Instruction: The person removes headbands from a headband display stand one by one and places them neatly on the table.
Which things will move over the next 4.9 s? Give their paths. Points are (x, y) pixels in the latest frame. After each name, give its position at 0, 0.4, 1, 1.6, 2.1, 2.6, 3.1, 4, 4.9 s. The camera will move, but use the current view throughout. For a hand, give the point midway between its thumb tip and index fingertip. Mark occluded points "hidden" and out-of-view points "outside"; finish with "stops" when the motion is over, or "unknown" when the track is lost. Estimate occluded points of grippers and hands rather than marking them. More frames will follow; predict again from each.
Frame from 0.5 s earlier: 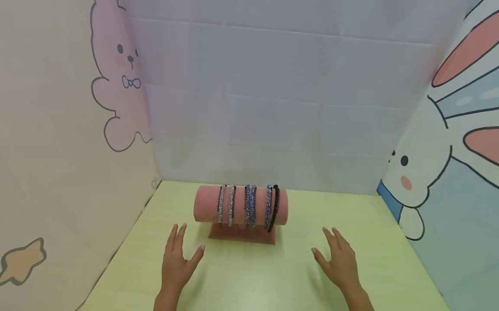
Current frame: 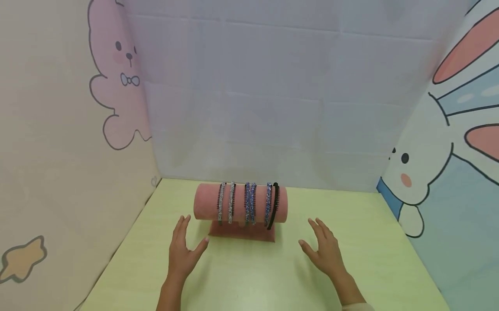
left hand: (197, 228) (200, 223) (202, 216) (201, 208) (203, 202) (204, 196) (207, 195) (210, 198) (210, 198)
right hand: (304, 231) (299, 224) (294, 215) (291, 206) (284, 199) (280, 193) (276, 190) (271, 195) (272, 196)

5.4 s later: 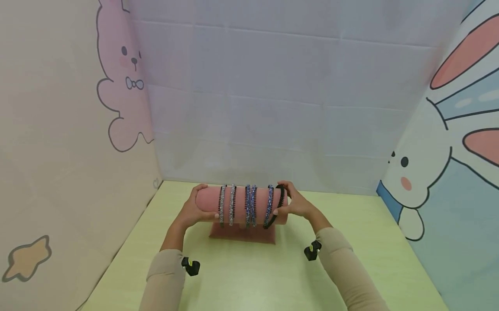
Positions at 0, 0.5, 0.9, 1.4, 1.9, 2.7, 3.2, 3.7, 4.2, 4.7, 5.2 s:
black headband: (278, 206) (280, 207) (281, 207) (283, 207) (284, 207) (286, 207) (291, 210) (294, 214) (298, 215) (302, 216) (306, 220)
right hand: (276, 196) (277, 195) (279, 196) (282, 196) (282, 198) (285, 200) (290, 205) (297, 207) (302, 208) (306, 209) (310, 214)

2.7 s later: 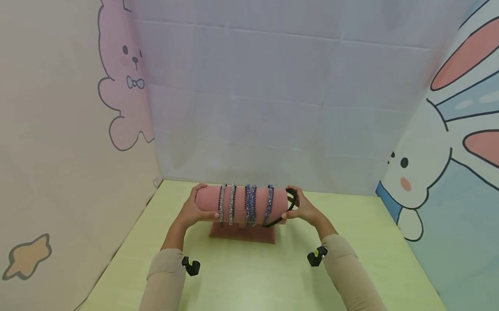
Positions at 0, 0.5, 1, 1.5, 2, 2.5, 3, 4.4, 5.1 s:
black headband: (286, 207) (290, 210) (294, 214) (298, 214) (302, 216) (305, 220) (309, 223) (306, 225) (302, 229)
right hand: (285, 200) (290, 205) (297, 207) (302, 208) (306, 209) (310, 214) (312, 216) (304, 220) (300, 223)

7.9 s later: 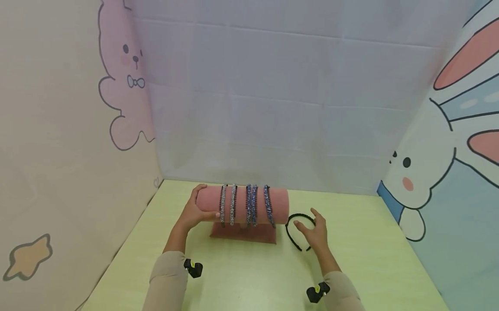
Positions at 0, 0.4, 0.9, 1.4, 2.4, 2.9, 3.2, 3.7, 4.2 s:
right hand: (302, 215) (299, 210) (294, 204) (286, 200) (269, 188) (263, 194) (262, 197) (266, 198) (267, 198)

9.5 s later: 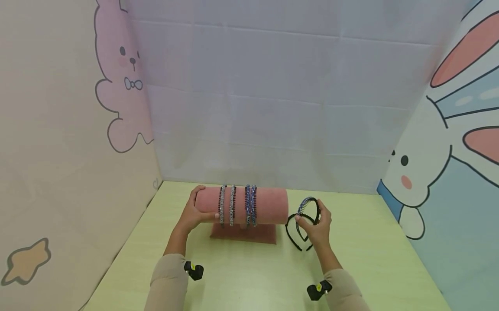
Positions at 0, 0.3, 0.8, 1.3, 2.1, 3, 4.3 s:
blue rhinestone headband: (308, 218) (312, 221) (320, 228) (330, 232) (338, 232) (336, 236) (335, 235)
right hand: (307, 208) (310, 211) (318, 217) (328, 221) (335, 220) (330, 228) (336, 223)

